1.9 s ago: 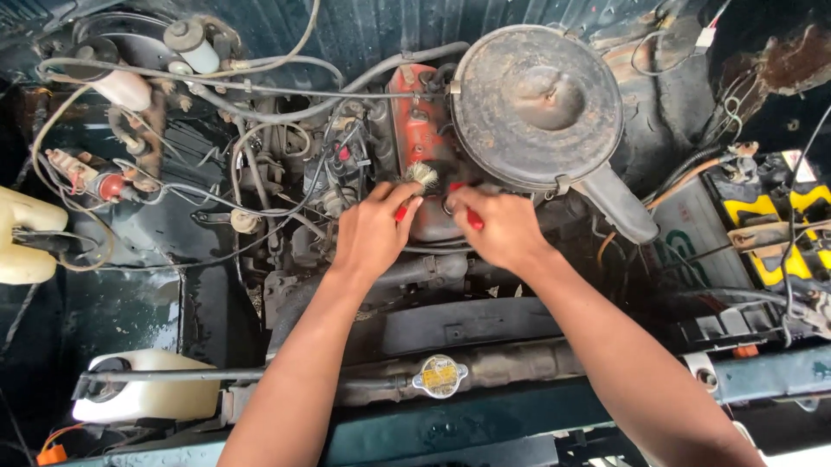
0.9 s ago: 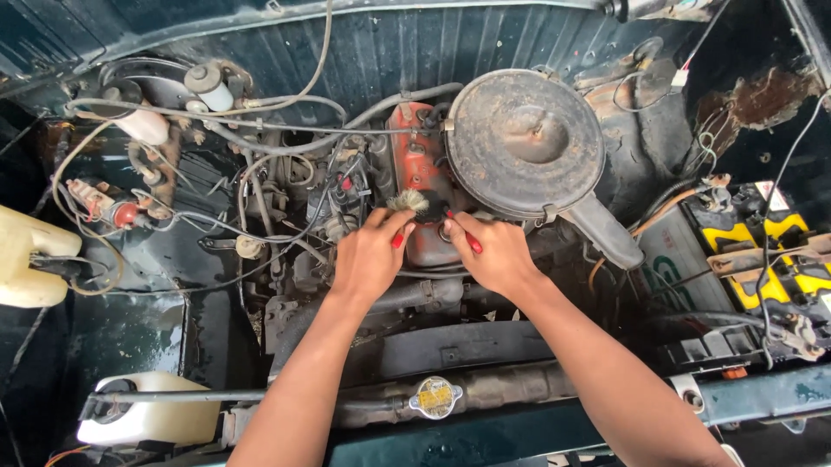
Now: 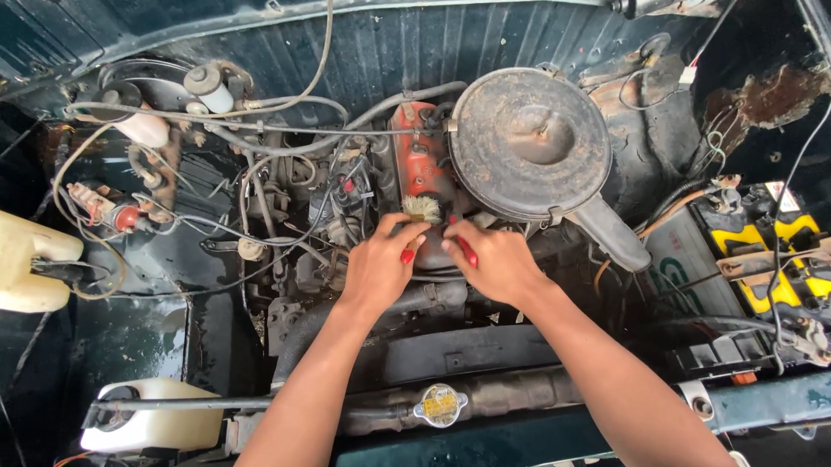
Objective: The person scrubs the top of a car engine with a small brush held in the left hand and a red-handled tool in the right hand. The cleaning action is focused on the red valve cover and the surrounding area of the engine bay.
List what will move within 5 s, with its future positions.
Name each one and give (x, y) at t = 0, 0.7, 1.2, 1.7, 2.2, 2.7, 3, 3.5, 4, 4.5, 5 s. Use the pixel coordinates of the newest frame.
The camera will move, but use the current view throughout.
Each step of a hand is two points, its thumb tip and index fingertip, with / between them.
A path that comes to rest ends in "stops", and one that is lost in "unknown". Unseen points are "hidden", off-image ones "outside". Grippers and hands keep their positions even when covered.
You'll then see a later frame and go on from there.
red-handled tool with dark tip: (462, 244) (472, 239) (449, 260) (472, 237) (456, 252) (456, 260) (486, 223) (480, 229) (470, 233) (462, 239) (462, 255)
left hand: (421, 239)/(427, 230) (425, 238)/(427, 225) (415, 232)/(418, 220) (422, 237)/(423, 226) (420, 236)/(424, 224) (417, 234)/(421, 221) (417, 233)/(419, 222) (413, 228)/(415, 216) (411, 228)/(415, 218) (411, 230)/(417, 219) (418, 232)/(419, 224)
right hand: (452, 245)/(450, 238) (457, 232)/(456, 233) (435, 258)/(432, 256) (457, 229)/(457, 226) (445, 254)/(441, 249) (442, 261)/(444, 262) (475, 223)/(473, 215) (467, 227)/(464, 220) (459, 232)/(454, 225) (455, 245)/(449, 243) (455, 257)/(445, 262)

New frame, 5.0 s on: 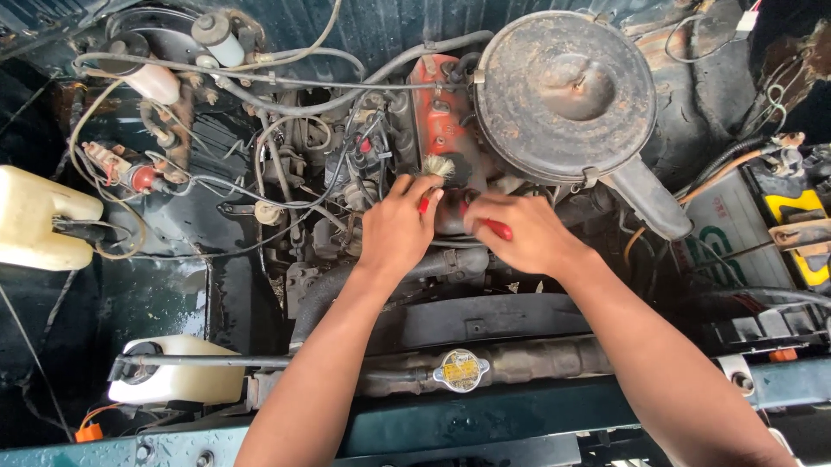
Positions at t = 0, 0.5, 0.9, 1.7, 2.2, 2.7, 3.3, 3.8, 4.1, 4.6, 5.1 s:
red-handled brush with pale bristles: (431, 183) (422, 190) (429, 192) (426, 197) (428, 195) (435, 199) (436, 197) (438, 199) (439, 195) (442, 194) (444, 208)
red-handled tool with dark tip: (486, 221) (481, 222) (515, 194) (506, 199) (512, 202) (476, 225) (470, 241) (480, 242) (467, 240) (479, 245) (477, 238)
left hand: (440, 195)/(441, 187) (438, 195)/(432, 196) (434, 200)/(436, 197) (429, 206)/(433, 199) (436, 204)/(435, 194) (440, 208)/(442, 197) (439, 210)/(440, 201) (439, 215)/(445, 203) (440, 212)/(443, 200) (443, 212)/(449, 202) (443, 225)/(447, 203)
right hand: (478, 223)/(467, 228) (472, 224)/(463, 230) (493, 194)/(484, 199) (489, 198)/(481, 201) (500, 204)/(489, 201) (472, 230)/(461, 219) (464, 235)/(477, 245) (470, 233)/(468, 238) (459, 220)/(461, 226) (465, 231)/(473, 230) (456, 227)/(468, 234)

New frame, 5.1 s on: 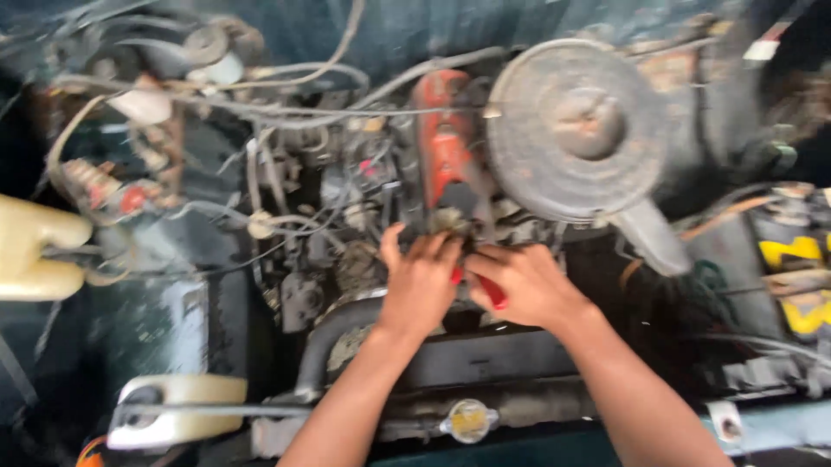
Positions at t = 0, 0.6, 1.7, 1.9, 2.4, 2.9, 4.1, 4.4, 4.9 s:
red-handled brush with pale bristles: (453, 246) (449, 252) (440, 247) (440, 249) (433, 236) (435, 239) (438, 242) (423, 226) (438, 251)
red-handled tool with dark tip: (488, 285) (494, 279) (495, 272) (503, 267) (489, 274) (491, 272) (489, 248) (519, 235) (519, 238)
left hand: (452, 263)/(457, 242) (454, 254)/(458, 248) (448, 252)/(452, 245) (448, 252)/(450, 246) (438, 237)/(444, 232) (442, 244)/(443, 238) (451, 239)/(446, 236) (430, 229)/(431, 221) (447, 257)/(458, 247)
right hand: (468, 274)/(479, 280) (476, 282)/(478, 282) (480, 271)/(478, 275) (483, 265)/(480, 269) (476, 265)/(466, 266) (477, 263)/(473, 264) (471, 246)/(470, 245) (499, 228)/(507, 229) (497, 226)/(504, 229)

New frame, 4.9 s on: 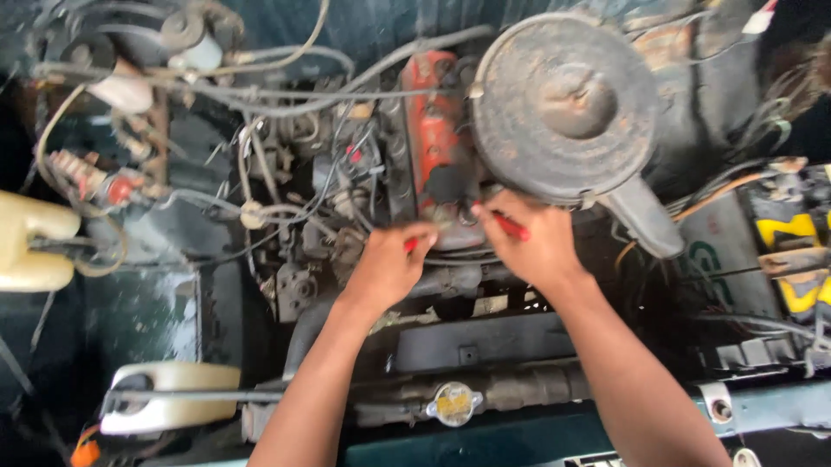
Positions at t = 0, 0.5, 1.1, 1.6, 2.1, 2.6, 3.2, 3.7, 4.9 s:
red-handled brush with pale bristles: (421, 236) (433, 235) (436, 233) (408, 229) (445, 238) (421, 227) (436, 231) (418, 225) (434, 229)
red-handled tool with dark tip: (500, 221) (497, 225) (499, 229) (496, 229) (493, 231) (492, 232) (491, 234) (487, 239) (486, 245)
left hand: (430, 242)/(441, 232) (442, 234)/(455, 226) (447, 238)/(461, 231) (408, 236)/(419, 230) (458, 247)/(474, 240) (419, 240)/(428, 232) (440, 239)/(453, 230) (432, 243)/(442, 231) (437, 239)/(449, 229)
right hand: (477, 209)/(485, 212) (477, 215)/(485, 219) (478, 217)/(480, 217) (477, 222)/(478, 222) (477, 221)/(476, 226) (474, 224)/(478, 231) (474, 226)/(478, 231) (468, 231)/(471, 232) (469, 235)/(471, 238)

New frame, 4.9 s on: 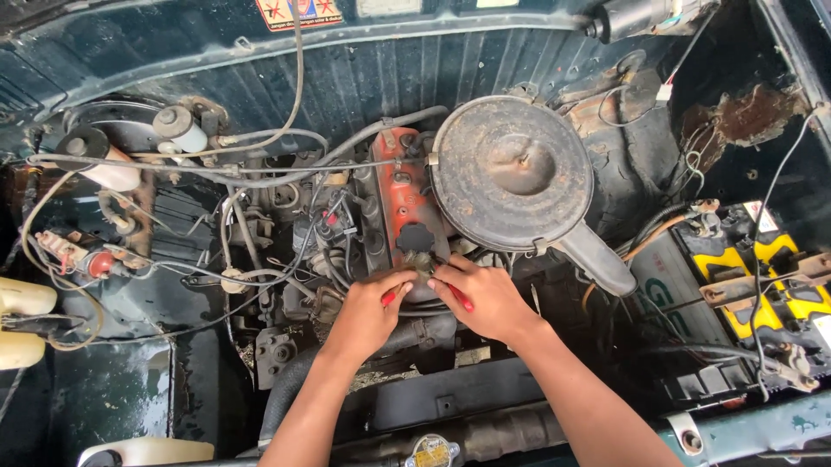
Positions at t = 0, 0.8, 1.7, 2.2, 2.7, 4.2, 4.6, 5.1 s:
red-handled brush with pale bristles: (404, 280) (389, 279) (397, 280) (407, 288) (401, 282) (387, 269) (367, 255) (363, 247)
red-handled tool with dark tip: (453, 292) (452, 294) (451, 294) (450, 296) (450, 296) (452, 288) (455, 287) (423, 307)
left hand: (406, 289)/(418, 279) (391, 290)/(396, 279) (399, 288)/(411, 282) (420, 292)/(432, 283) (401, 289)/(413, 282) (390, 259)/(399, 257) (365, 245)/(374, 244) (363, 250)/(374, 236)
right hand: (436, 284)/(439, 286) (436, 287)/(435, 287) (436, 288)/(436, 288) (436, 287)/(433, 287) (436, 289)/(434, 290) (434, 282)/(438, 284) (435, 282)/(438, 284) (406, 305)/(407, 302)

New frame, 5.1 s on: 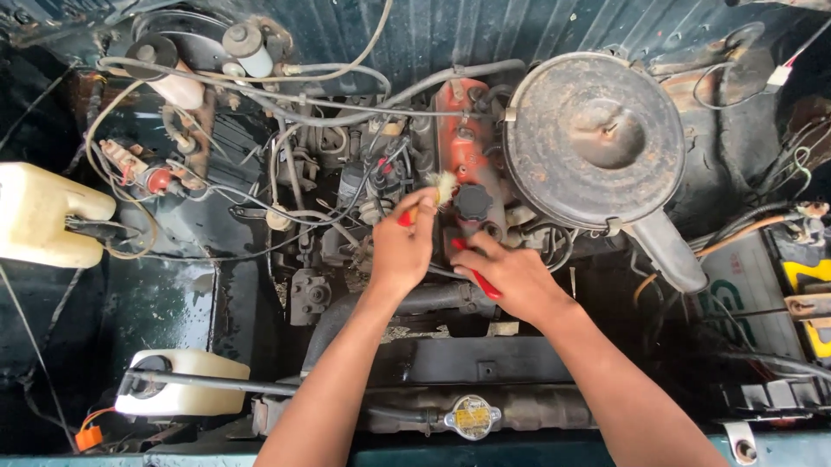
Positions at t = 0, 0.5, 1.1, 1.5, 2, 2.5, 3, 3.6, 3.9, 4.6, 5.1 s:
red-handled brush with pale bristles: (426, 202) (429, 212) (435, 224) (440, 230) (447, 237) (446, 237) (448, 240) (444, 237) (448, 237) (446, 237) (452, 241)
red-handled tool with dark tip: (478, 274) (470, 289) (474, 285) (506, 258) (514, 264) (521, 264) (528, 250) (538, 250) (527, 257) (517, 264) (555, 230)
left hand: (428, 205)/(438, 192) (440, 221)/(439, 212) (444, 232)/(442, 224) (450, 238)/(447, 228) (454, 244)/(451, 237) (454, 245)/(450, 238) (456, 247)/(451, 239) (456, 242)/(454, 234) (458, 241)/(457, 236) (459, 240)/(456, 235) (462, 235)/(458, 250)
right hand: (461, 269)/(461, 266) (485, 284)/(462, 274) (464, 281)/(460, 276) (492, 257)/(484, 250) (493, 255)/(497, 281) (505, 257)/(507, 283) (503, 238)/(501, 259) (506, 240)/(508, 275) (495, 244)/(483, 271) (483, 266)/(473, 258) (542, 230)/(558, 250)

